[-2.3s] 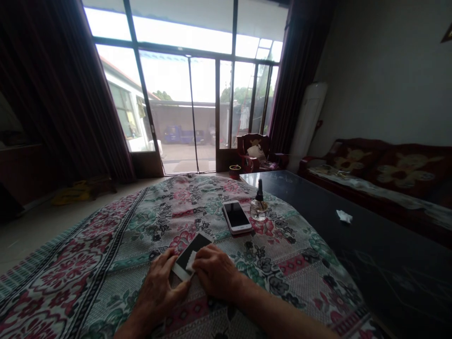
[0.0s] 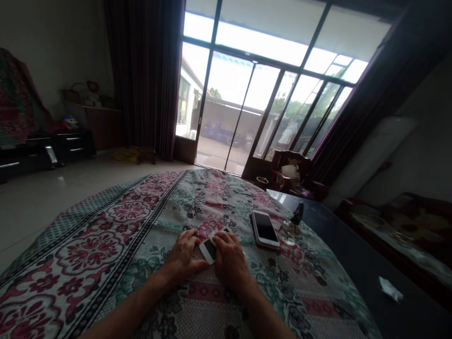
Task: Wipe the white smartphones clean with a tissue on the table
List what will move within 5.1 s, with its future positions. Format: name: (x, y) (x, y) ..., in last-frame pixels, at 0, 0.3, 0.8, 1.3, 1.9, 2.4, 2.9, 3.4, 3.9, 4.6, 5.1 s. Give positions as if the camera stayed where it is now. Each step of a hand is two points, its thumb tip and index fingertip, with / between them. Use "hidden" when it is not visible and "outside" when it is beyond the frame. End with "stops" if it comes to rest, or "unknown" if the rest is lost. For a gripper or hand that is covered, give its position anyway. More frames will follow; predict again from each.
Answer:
white tissue: (213, 236) (203, 243) (208, 239) (215, 252) (222, 242) (234, 236) (217, 245) (228, 234) (235, 244) (237, 252) (228, 235)
left hand: (203, 261)/(202, 246) (194, 253)/(200, 247) (192, 247)/(200, 247) (193, 246)/(199, 247) (208, 260)/(204, 239) (204, 258)/(205, 241) (199, 261)/(206, 243) (201, 260)/(206, 243) (203, 261)/(206, 242) (202, 257)/(206, 236) (203, 260)/(206, 237)
right hand: (220, 249)/(209, 241) (210, 255)/(198, 251) (215, 251)/(203, 246) (217, 268)/(207, 264) (224, 258)/(215, 248) (238, 248)/(229, 238) (218, 259)/(212, 252) (231, 242)/(224, 235) (240, 256)/(231, 245) (243, 264)/(232, 251) (235, 243)/(224, 235)

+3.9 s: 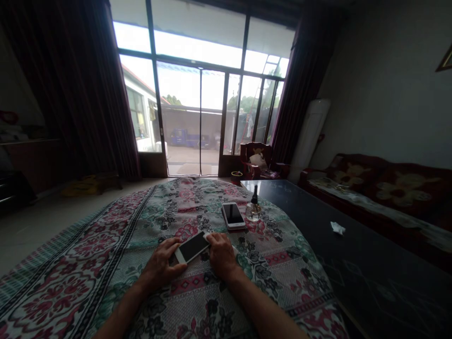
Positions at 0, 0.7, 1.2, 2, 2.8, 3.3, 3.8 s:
white tissue: (208, 237) (210, 243) (202, 232) (202, 233) (194, 237) (183, 246) (204, 230)
right hand: (213, 245)/(205, 239) (217, 251)/(206, 244) (209, 236)/(199, 233) (209, 236)/(199, 234) (197, 243)/(188, 240) (188, 252)/(179, 250) (209, 237)/(200, 233)

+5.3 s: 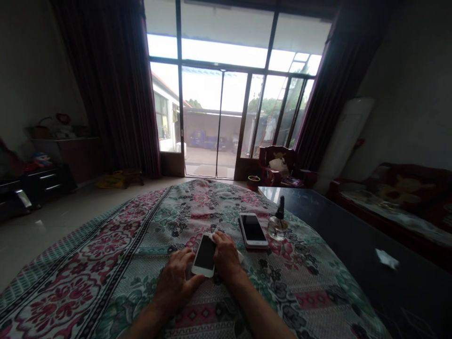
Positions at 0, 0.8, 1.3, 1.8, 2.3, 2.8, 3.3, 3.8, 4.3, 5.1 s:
white smartphone: (206, 254) (207, 252) (206, 253) (207, 253) (207, 252) (208, 251) (208, 252) (208, 249) (205, 245) (204, 249)
white tissue: (215, 238) (210, 266) (211, 236) (211, 266) (210, 235) (211, 248) (213, 258) (214, 252) stops
left hand: (199, 273)/(196, 256) (202, 274)/(203, 253) (204, 272)/(204, 254) (204, 273)/(203, 255) (199, 273)/(203, 253) (202, 274)/(206, 254) (200, 274)/(204, 255) (208, 270)/(204, 259) (208, 265)/(202, 257) (194, 256)/(207, 234)
right hand: (219, 245)/(210, 236) (217, 277)/(205, 267) (215, 240)/(207, 240) (218, 279)/(204, 273) (214, 240)/(205, 240) (220, 257)/(207, 254) (222, 268)/(208, 268) (222, 264)/(209, 256) (223, 265)/(211, 255) (224, 262)/(213, 256)

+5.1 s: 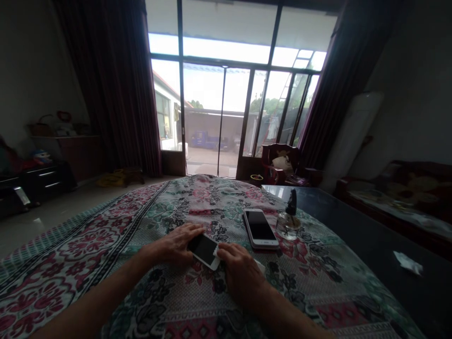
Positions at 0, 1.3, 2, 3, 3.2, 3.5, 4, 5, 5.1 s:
white tissue: (217, 250) (219, 248) (217, 247) (218, 254) (219, 255) (214, 245) (217, 244) (213, 255) (204, 258)
left hand: (191, 257)/(207, 231) (195, 260)/(201, 232) (195, 260)/(201, 232) (197, 262)/(196, 237) (196, 262)/(195, 236) (196, 261)/(195, 236) (196, 260)/(193, 236) (178, 267)/(185, 237) (177, 268)/(185, 237)
right hand: (227, 263)/(213, 256) (221, 248)/(215, 254) (220, 249)/(215, 256) (225, 266)/(214, 261) (225, 263)/(214, 260) (220, 246)/(212, 249) (221, 246)/(212, 246) (216, 267)/(207, 264) (205, 269)/(198, 267)

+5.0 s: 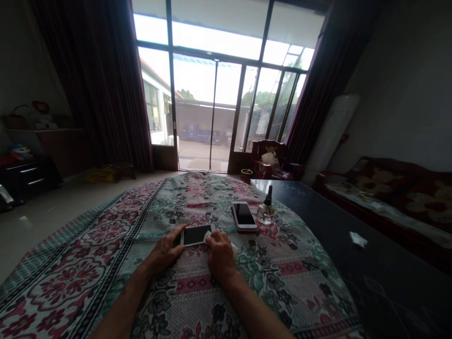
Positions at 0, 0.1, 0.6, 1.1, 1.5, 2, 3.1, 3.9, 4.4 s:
white tissue: (208, 237) (201, 239) (208, 236) (189, 241) (190, 241) (205, 235) (207, 230) (207, 227) (205, 229)
right hand: (210, 245)/(203, 243) (202, 247)/(197, 246) (209, 243)/(204, 243) (190, 249)/(186, 248) (191, 249)/(188, 249) (206, 244)/(201, 241) (205, 239)/(203, 230) (210, 236)/(206, 227) (209, 236)/(205, 228)

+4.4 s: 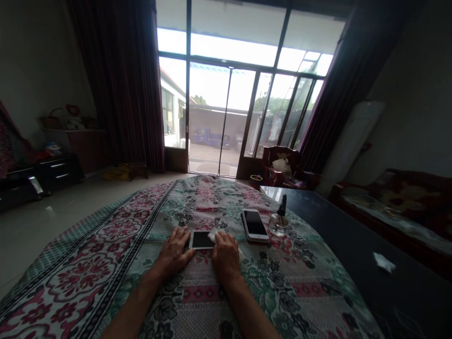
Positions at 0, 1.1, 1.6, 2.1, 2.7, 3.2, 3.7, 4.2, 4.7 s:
white tissue: (214, 235) (209, 236) (206, 241) (202, 236) (217, 239) (192, 241) (219, 234) stops
right hand: (218, 243)/(214, 234) (215, 242)/(207, 238) (212, 250)/(203, 245) (208, 241)/(202, 240) (224, 247)/(215, 239) (195, 252)/(189, 251) (224, 240)/(218, 236) stops

